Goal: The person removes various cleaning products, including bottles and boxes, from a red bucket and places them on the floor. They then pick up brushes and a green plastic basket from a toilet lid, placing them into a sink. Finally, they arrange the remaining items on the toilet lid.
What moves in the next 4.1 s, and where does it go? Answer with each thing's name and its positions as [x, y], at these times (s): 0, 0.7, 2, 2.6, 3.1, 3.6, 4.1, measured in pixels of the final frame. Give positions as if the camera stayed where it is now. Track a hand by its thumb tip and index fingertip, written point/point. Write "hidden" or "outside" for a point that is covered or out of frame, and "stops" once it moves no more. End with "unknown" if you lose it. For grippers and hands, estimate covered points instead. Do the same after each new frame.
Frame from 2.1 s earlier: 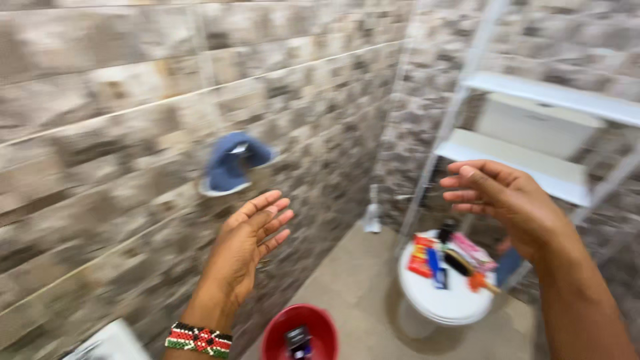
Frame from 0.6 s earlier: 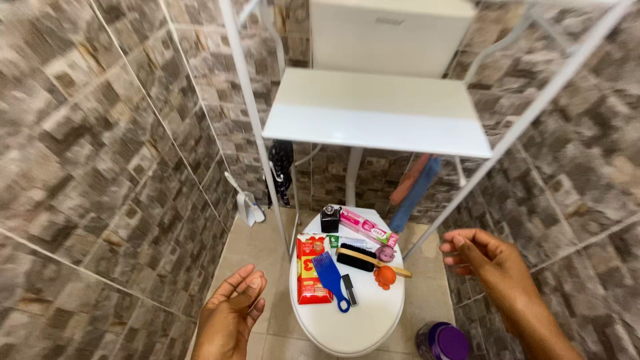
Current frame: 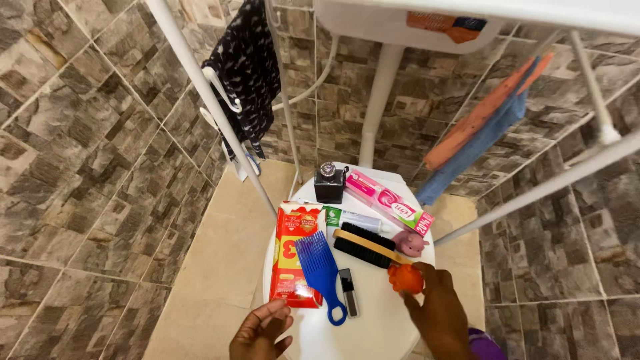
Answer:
blue afro comb: [320, 272] [321, 270] outside hidden hidden hidden hidden
wooden hairbrush with black bristles: [372, 248] [370, 249] [150, 337] hidden hidden hidden hidden
orange rubber toy: [405, 278] [368, 288] hidden hidden hidden hidden hidden
left hand: [282, 313]/[282, 306] [315, 277]/[301, 271] outside unknown
right hand: [402, 293]/[415, 265] [371, 265]/[376, 223] outside unknown

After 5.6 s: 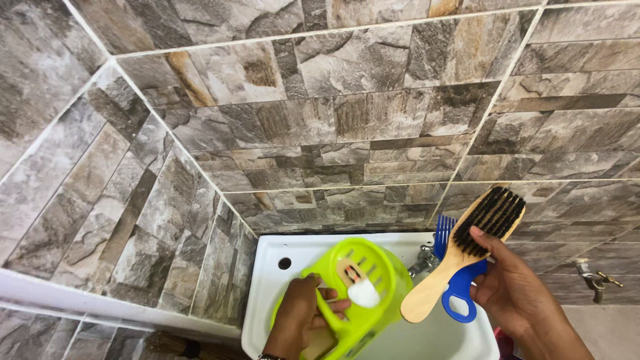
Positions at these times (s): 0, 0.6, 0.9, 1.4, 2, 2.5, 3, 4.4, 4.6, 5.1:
blue afro comb: [459, 278] [458, 279] [453, 276] [463, 276] [454, 281] [487, 279] [481, 295] [403, 292] [413, 264] [364, 265]
wooden hairbrush with black bristles: [467, 250] [467, 250] [461, 246] [472, 245] [461, 249] [501, 251] [493, 263] [392, 267] [394, 242] [380, 261]
green plastic soap basket: [345, 303] [360, 299] [353, 299] [350, 304] [363, 304] [363, 306] [361, 306] [365, 302] [365, 302] [367, 307]
left hand: [313, 277]/[324, 282] [331, 273]/[341, 272] [341, 277]/[345, 275] [336, 284]/[341, 282] [350, 286]/[360, 306] [371, 305]/[367, 297] [372, 295]/[367, 287] [332, 273]/[342, 268] [330, 295]/[340, 271] [326, 290]/[320, 253]
right hand: [478, 233]/[466, 233] [478, 232]/[467, 231] [473, 229]/[464, 228] [484, 228]/[474, 229] [472, 233]/[461, 231] [515, 234]/[507, 232] [503, 245]/[493, 242] [406, 273]/[397, 261] [409, 247]/[404, 245] [385, 241]/[385, 246]

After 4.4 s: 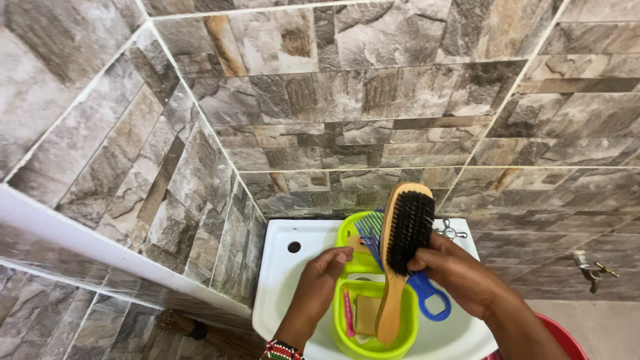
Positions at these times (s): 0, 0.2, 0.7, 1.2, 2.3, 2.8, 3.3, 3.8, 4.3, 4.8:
blue afro comb: [412, 277] [422, 251] [372, 252] [374, 254] [401, 255] [421, 250] [387, 257] [337, 272] [324, 290] [334, 300]
wooden hairbrush with black bristles: [402, 252] [403, 229] [388, 249] [384, 251] [421, 260] [443, 257] [410, 263] [414, 256] [383, 281] [390, 290]
green plastic soap basket: [374, 288] [374, 288] [375, 292] [381, 289] [375, 305] [373, 303] [380, 304] [380, 304] [374, 300] [374, 301]
left hand: [342, 258]/[351, 254] [338, 281]/[348, 257] [334, 276]/[328, 240] [351, 314]/[334, 272] [332, 304]/[311, 299] [326, 309]/[306, 285] [364, 255]/[370, 252] [333, 252]/[340, 260] [320, 295]/[322, 278] [326, 298]/[327, 288]
right hand: [416, 258]/[406, 248] [418, 233]/[412, 232] [393, 229]/[393, 234] [393, 229]/[391, 233] [435, 251]/[421, 251] [459, 250]/[445, 244] [427, 257]/[413, 255] [425, 245]/[405, 245] [398, 273]/[377, 269] [400, 281]/[383, 273]

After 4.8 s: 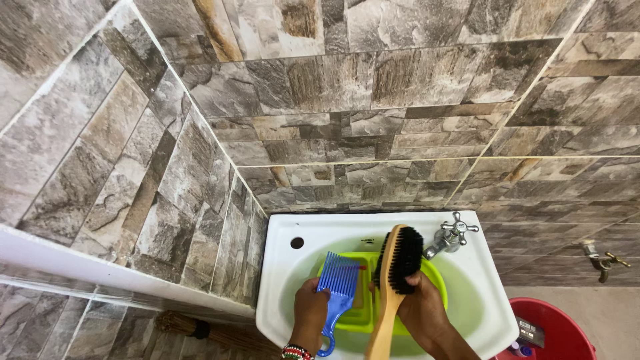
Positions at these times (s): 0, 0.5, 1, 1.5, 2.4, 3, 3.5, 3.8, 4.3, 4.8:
blue afro comb: [337, 293] [339, 287] [354, 290] [350, 299] [349, 305] [349, 305] [349, 305] [349, 305] [349, 305] hidden
wooden hairbrush with black bristles: [395, 284] [429, 271] [402, 276] [400, 295] [400, 297] [415, 297] [414, 302] [414, 302] [414, 302] hidden
left hand: [328, 291]/[329, 281] [330, 287]/[331, 272] [345, 299]/[335, 280] [344, 307]/[337, 304] [322, 294]/[297, 279] [322, 303]/[306, 283] [319, 293]/[304, 272] [326, 260]/[312, 242] [404, 131]/[408, 110] outside
right hand: [405, 275]/[387, 266] [441, 261]/[421, 261] [411, 267]/[394, 263] [411, 288]/[391, 277] [414, 289]/[397, 281] [420, 288]/[417, 276] [429, 280]/[424, 269] [446, 245]/[437, 237] outside/[635, 90] unknown

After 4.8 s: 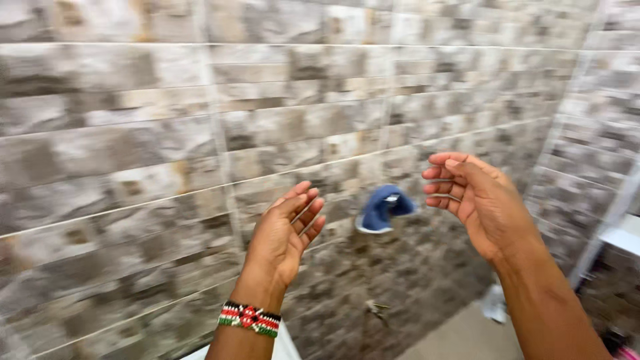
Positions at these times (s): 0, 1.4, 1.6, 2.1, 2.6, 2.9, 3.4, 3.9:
left hand: [302, 197]/[306, 185] [539, 264]/[543, 258] [574, 270]/[578, 265] [591, 275]/[591, 276] [542, 338]/[539, 338] outside outside outside
right hand: [455, 160]/[436, 161] outside outside outside outside outside outside outside

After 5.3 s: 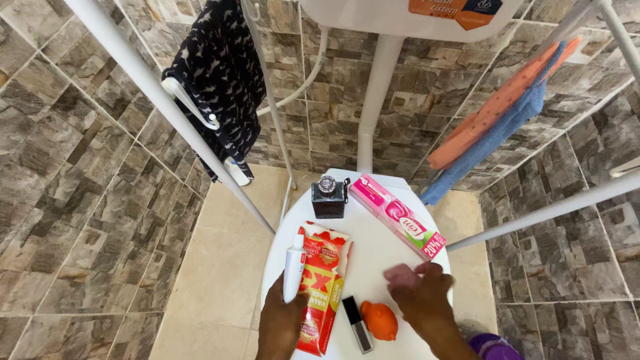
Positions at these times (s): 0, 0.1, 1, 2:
pink rubber pig toy: [400, 278] [390, 275] [383, 267] [383, 267]
green and white toothpaste tube: [294, 270] [296, 274] [297, 284] [287, 274]
long pink box: [397, 217] [397, 217] [397, 217] [411, 288]
left hand: [305, 290]/[295, 271] [305, 296]/[294, 272] [308, 312]/[297, 288] [302, 297]/[297, 283]
right hand: [388, 283]/[419, 270] [386, 279]/[413, 269] [404, 301]/[396, 318] [403, 320]/[440, 281]

